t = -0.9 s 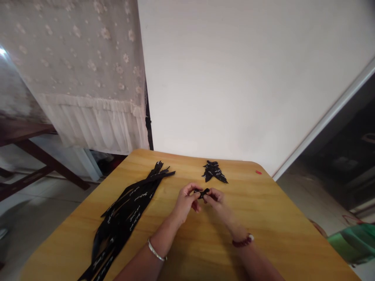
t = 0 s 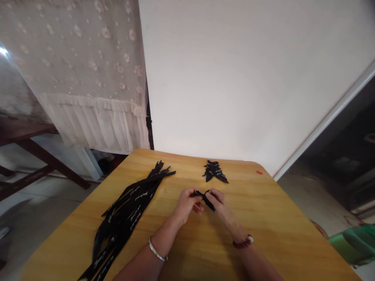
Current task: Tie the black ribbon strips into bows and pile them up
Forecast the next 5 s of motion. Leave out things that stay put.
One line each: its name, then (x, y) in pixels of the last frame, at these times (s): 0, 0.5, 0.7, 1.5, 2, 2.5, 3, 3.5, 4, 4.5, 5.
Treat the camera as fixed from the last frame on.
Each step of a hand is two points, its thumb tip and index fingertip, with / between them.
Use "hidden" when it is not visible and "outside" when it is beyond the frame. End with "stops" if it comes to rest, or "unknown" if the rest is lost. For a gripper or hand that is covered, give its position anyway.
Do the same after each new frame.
left hand: (204, 197)/(203, 197) (202, 193)/(202, 196) (202, 194)/(201, 192) (203, 197)/(202, 196) (207, 202)/(207, 202) (203, 196)/(203, 197) (199, 189)/(201, 193) (204, 197)/(202, 197) (200, 192)/(197, 194) (198, 192)/(196, 192) (199, 192)/(199, 191)
right hand: (206, 193)/(211, 201) (206, 192)/(210, 199) (208, 191)/(211, 198) (207, 193)/(205, 192) (206, 191)/(207, 197) (205, 193)/(208, 199) (206, 192)/(208, 199) (205, 192)/(209, 200) (203, 195)/(205, 201) (203, 197)/(204, 202) (203, 200)/(202, 202)

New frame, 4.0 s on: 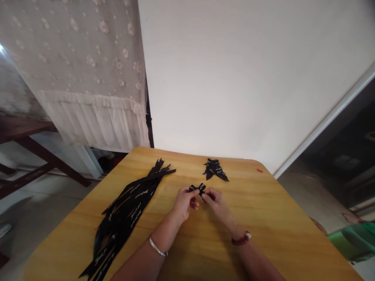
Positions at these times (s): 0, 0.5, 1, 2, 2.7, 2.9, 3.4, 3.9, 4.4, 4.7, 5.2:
left hand: (200, 190)/(198, 192) (199, 190)/(196, 190) (199, 190)/(199, 189) (196, 186)/(197, 191) (200, 190)/(200, 191) (193, 185)/(195, 186) (202, 191)/(203, 193) stops
right hand: (204, 193)/(205, 199) (203, 195)/(205, 200) (203, 198)/(202, 200) (206, 192)/(208, 199) (206, 191)/(207, 197) (210, 189)/(212, 195) (207, 197)/(199, 192) (207, 192)/(207, 189) (204, 191)/(207, 197) (204, 192)/(207, 199) (206, 189)/(207, 196)

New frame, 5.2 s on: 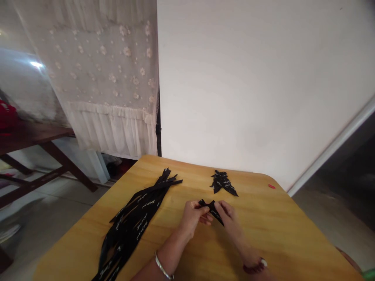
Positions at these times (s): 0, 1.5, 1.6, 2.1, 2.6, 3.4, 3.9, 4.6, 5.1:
black ribbon bow with white lettering: (210, 206) (204, 205) (204, 205) (205, 205) (204, 204) (204, 208) (208, 211) (209, 213) (207, 214)
left hand: (211, 208)/(211, 207) (205, 201)/(200, 205) (205, 201)/(200, 206) (205, 202)/(200, 207) (204, 201)/(201, 205) (205, 205)/(203, 204) (208, 207)/(206, 207) (209, 206)/(209, 209) (204, 201)/(205, 208)
right hand: (216, 203)/(216, 212) (208, 212)/(212, 220) (208, 213)/(212, 220) (208, 213)/(212, 220) (208, 215)/(211, 221) (212, 216)/(208, 217) (217, 204)/(216, 212) (212, 211)/(215, 217) (212, 211)/(215, 218)

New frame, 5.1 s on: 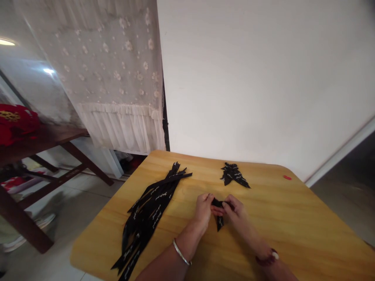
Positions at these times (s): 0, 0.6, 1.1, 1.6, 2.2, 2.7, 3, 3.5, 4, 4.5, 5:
black ribbon bow with white lettering: (218, 205) (221, 202) (228, 199) (230, 199) (222, 201) (219, 198) (218, 196) (219, 198) (219, 203) (218, 205) (223, 202)
left hand: (215, 193)/(216, 199) (223, 204)/(217, 196) (221, 200)/(220, 202) (219, 201)/(218, 203) (223, 203)/(222, 200) (220, 199)/(216, 199) (219, 197)/(216, 195) (220, 199)/(219, 198) (219, 195)/(222, 201) (214, 191)/(216, 199) (215, 193)/(219, 198)
right hand: (223, 202)/(227, 209) (224, 201)/(224, 203) (230, 199)/(232, 202) (233, 196)/(234, 199) (224, 200)/(224, 203) (229, 196)/(226, 201) (229, 197)/(227, 201) (232, 194)/(228, 204) (224, 200)/(230, 211) (222, 201)/(228, 212) (227, 197)/(233, 209)

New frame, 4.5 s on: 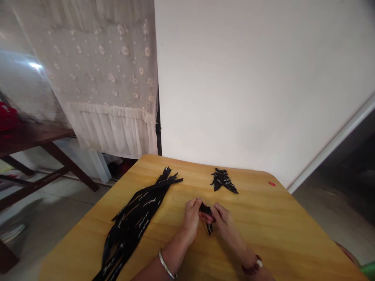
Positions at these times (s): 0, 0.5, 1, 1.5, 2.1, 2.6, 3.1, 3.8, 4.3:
black ribbon bow with white lettering: (206, 211) (211, 208) (213, 205) (212, 209) (214, 206) (213, 208) (213, 208) (206, 201) (212, 209)
left hand: (203, 197)/(205, 205) (204, 199)/(208, 205) (210, 207)/(208, 207) (211, 206)/(208, 208) (206, 201)/(203, 197) (212, 207)/(209, 209) (214, 210)/(211, 209) (206, 202)/(202, 202) (213, 211)/(212, 207)
right hand: (211, 207)/(216, 218) (215, 203)/(221, 215) (219, 201)/(215, 205) (212, 209)/(214, 213) (215, 205)/(215, 207) (214, 205)/(214, 210) (212, 205)/(214, 208) (213, 210)/(212, 207) (214, 207)/(214, 212)

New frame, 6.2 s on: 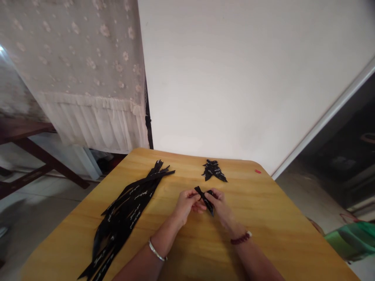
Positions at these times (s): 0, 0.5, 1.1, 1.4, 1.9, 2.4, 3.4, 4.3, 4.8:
black ribbon bow with white lettering: (204, 196) (205, 192) (197, 191) (201, 195) (201, 197) (202, 195) (198, 193) (197, 198) (201, 195)
left hand: (202, 195)/(201, 196) (193, 187)/(191, 186) (198, 193)/(194, 195) (201, 196)/(198, 197) (195, 188)/(196, 194) (203, 197)/(200, 196) (198, 193)/(197, 192) (194, 187)/(195, 194) (199, 193)/(197, 193)

